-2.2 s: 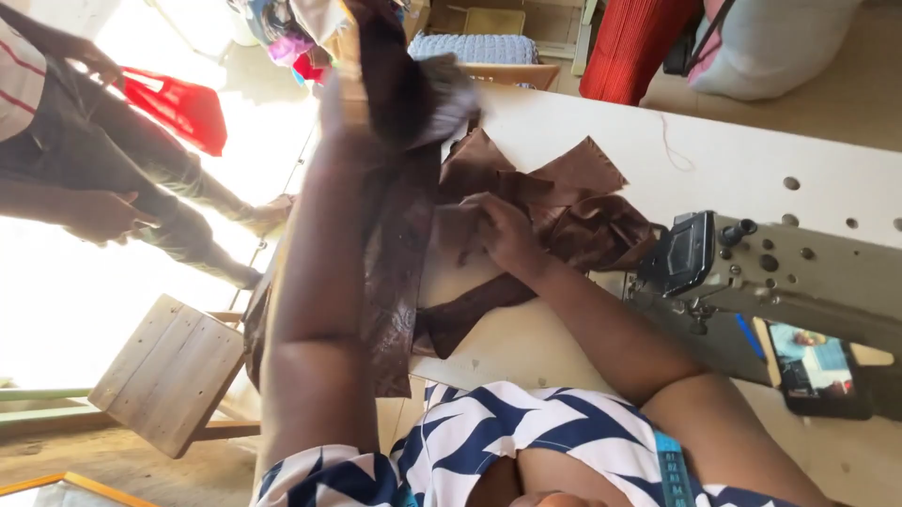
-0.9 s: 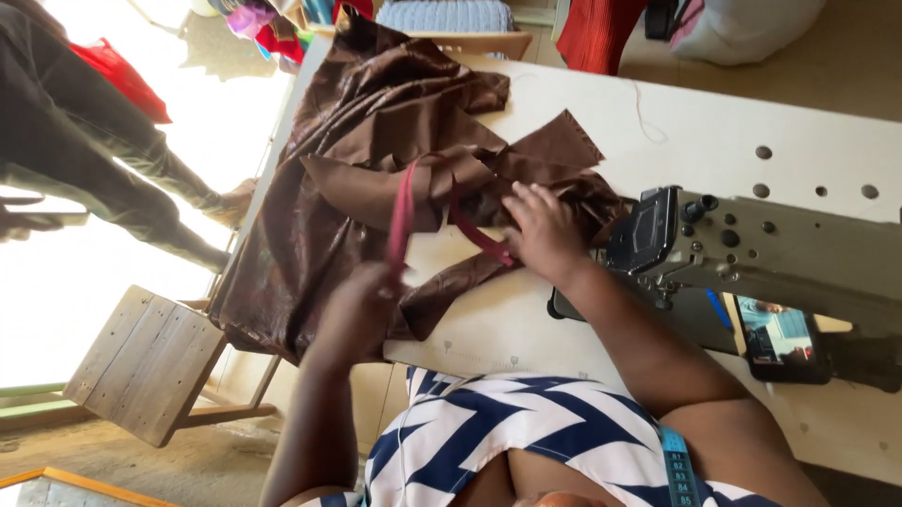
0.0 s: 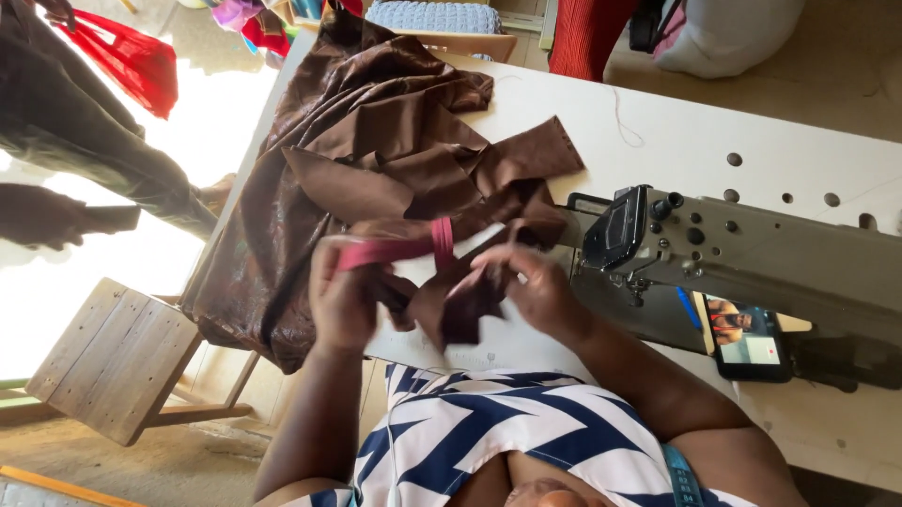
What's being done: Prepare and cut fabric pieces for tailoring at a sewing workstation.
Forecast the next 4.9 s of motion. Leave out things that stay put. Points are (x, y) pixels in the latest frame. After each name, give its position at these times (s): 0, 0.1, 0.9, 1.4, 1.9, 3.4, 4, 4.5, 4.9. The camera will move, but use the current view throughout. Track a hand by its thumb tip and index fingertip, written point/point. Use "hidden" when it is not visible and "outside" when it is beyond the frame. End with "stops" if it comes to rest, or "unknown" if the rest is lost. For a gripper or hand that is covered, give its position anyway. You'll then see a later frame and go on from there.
folded brown fabric panel: (493, 253) (497, 242) (487, 247) (504, 250) (493, 288) (519, 269) (514, 260) (409, 256) (422, 286)
dark pink zipper with brown fabric strips: (402, 246) (362, 246) (387, 292) (394, 308) (385, 308) (306, 135) (345, 105) stops
left hand: (364, 253)/(360, 242) (310, 259)/(299, 245) (428, 316)/(434, 298) (480, 348)/(484, 309) (470, 363)/(453, 302) (399, 168)/(358, 108) (465, 171)/(476, 161) (300, 265)/(323, 261) (451, 369)/(440, 351)
right hand: (492, 273)/(473, 265) (518, 235)/(497, 236) (487, 232)/(479, 229) (506, 251)/(510, 200) (464, 305)/(449, 316) (617, 387)/(608, 379) (619, 385)/(623, 391) (533, 358)/(507, 318) (576, 349)/(548, 332)

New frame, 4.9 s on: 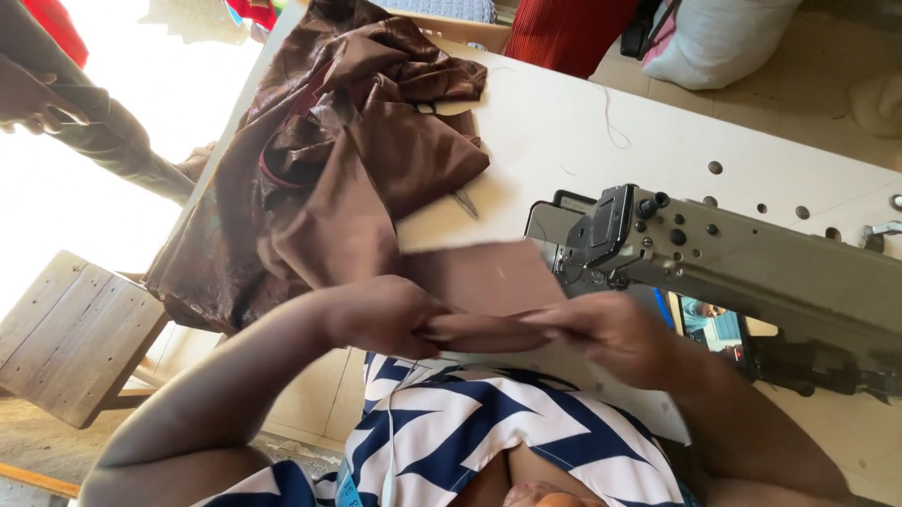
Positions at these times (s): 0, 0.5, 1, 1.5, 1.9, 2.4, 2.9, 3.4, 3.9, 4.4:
folded brown fabric panel: (409, 268) (534, 294) (333, 170) (367, 220) (363, 221) (359, 233) (347, 230) (347, 223) (348, 233) (292, 300)
left hand: (434, 353)/(423, 335) (254, 230)/(278, 225) (52, 189)/(87, 181) (166, 283)/(174, 275) (181, 249)/(183, 251) (168, 260)/(134, 256) (173, 275)/(156, 272) (257, 296)/(255, 285) (173, 255)/(176, 270) (44, 322)/(47, 339)
right hand: (561, 337)/(534, 320) (836, 257)/(840, 244) (590, 294)/(573, 286) (517, 346)/(501, 332) (538, 338)/(522, 328) (536, 355)/(522, 349) (525, 360)/(512, 350) (585, 328)/(574, 321) (640, 332)/(635, 324) (562, 375)/(546, 368)

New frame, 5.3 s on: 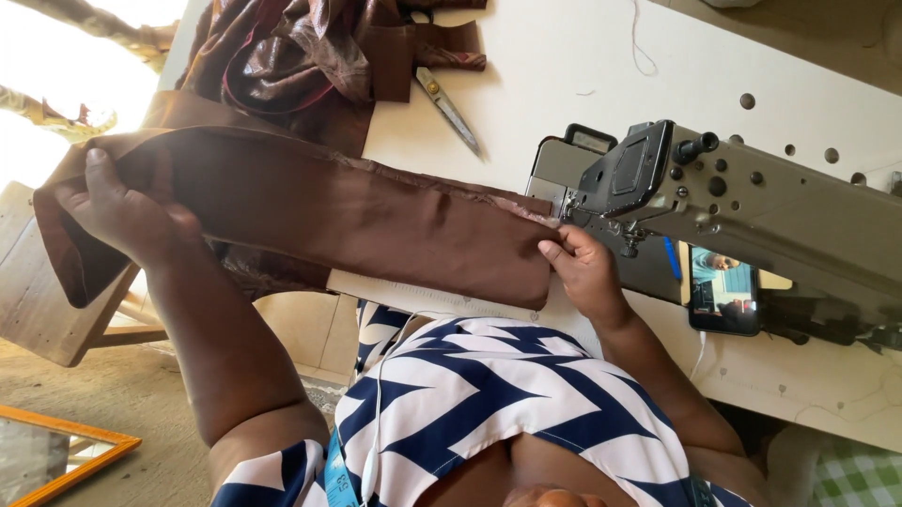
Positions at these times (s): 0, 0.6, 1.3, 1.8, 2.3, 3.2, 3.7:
folded brown fabric panel: (317, 211) (316, 207) (304, 202) (327, 198) (326, 204) (327, 207) (356, 223)
left hand: (96, 160)/(89, 161) (211, 147)/(160, 118) (535, 226)/(543, 201) (537, 222)/(538, 210) (530, 231)/(534, 219) (436, 240)/(431, 226) (232, 219)/(227, 216)
right hand: (545, 244)/(538, 237) (543, 230)/(551, 232) (551, 243)/(557, 235) (547, 254)/(555, 242) (542, 282)/(543, 268) (585, 280)/(587, 273) (598, 340)/(591, 329)

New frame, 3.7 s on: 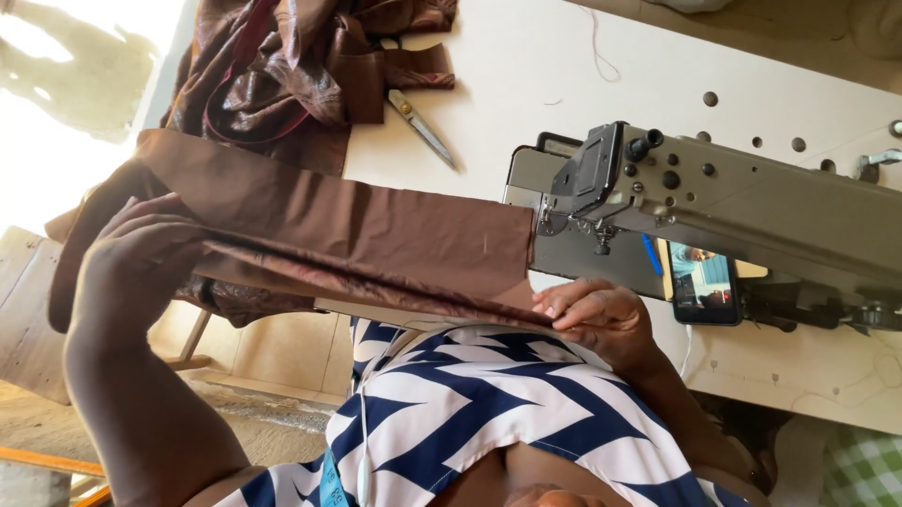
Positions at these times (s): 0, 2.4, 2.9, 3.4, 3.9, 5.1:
folded brown fabric panel: (324, 239) (502, 245) (259, 66) (303, 219) (289, 269) (350, 261)
left hand: (208, 245)/(203, 243) (92, 324)/(83, 304) unknown

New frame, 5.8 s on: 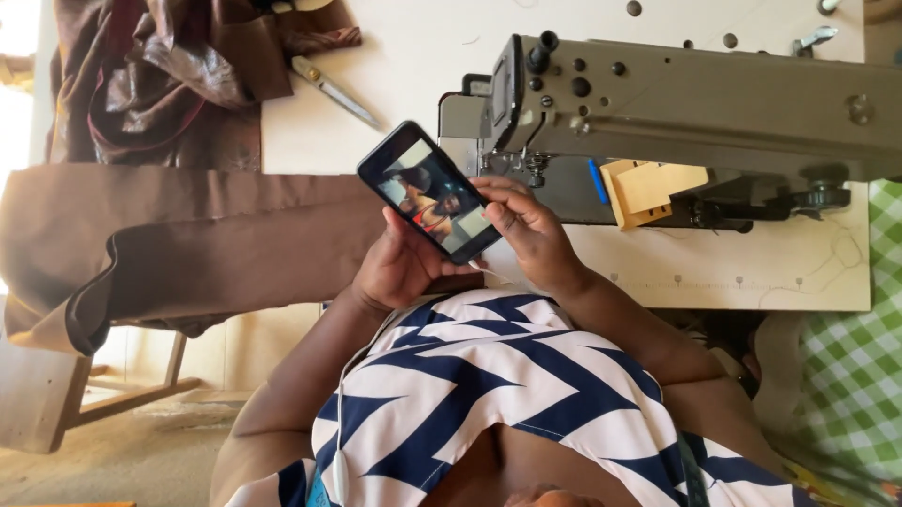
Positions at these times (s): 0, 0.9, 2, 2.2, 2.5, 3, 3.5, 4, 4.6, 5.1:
black smartphone: (430, 192) (457, 201) (457, 198) (458, 198) (458, 195) (455, 191) stops
left hand: (391, 203)/(462, 201) (422, 204)/(462, 202) (426, 208)/(466, 201) (429, 213)/(462, 196) (428, 211)/(458, 190) (422, 207)/(453, 188) (423, 205)/(453, 189) (420, 204)/(450, 194) (420, 203)/(449, 188) (419, 203)/(447, 183)
right hand: (492, 206)/(476, 190) (479, 270)/(495, 193) (511, 238)/(511, 197) (509, 251)/(505, 217) (490, 269)/(476, 248) (481, 283)/(482, 282) (488, 273)/(481, 271) (483, 288)/(470, 273) (487, 289)/(472, 280) (490, 275)/(472, 259)

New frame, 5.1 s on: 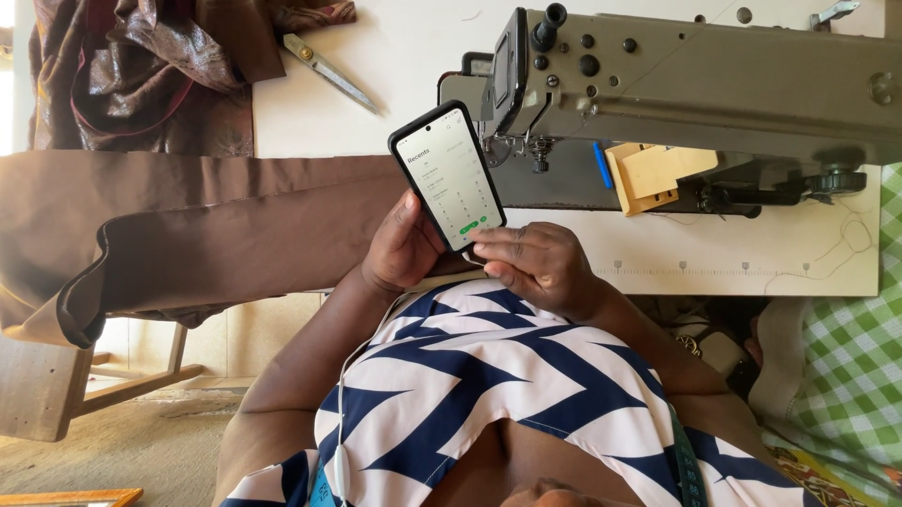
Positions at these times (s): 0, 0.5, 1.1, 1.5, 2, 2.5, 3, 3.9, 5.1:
left hand: (413, 193)/(443, 171) (423, 198)/(453, 179) (420, 198)/(449, 181) (424, 198)/(453, 181) (425, 199)/(454, 182) (428, 201)/(457, 186) (428, 200)/(455, 184) (430, 200)/(457, 186) (427, 198)/(454, 177)
right hand: (488, 267)/(469, 251) (471, 278)/(453, 246) (487, 264)/(468, 241) (480, 274)/(460, 247) (473, 282)/(455, 245) (471, 282)/(454, 243) (486, 276)/(469, 240) (479, 278)/(460, 249) (496, 262)/(478, 247)

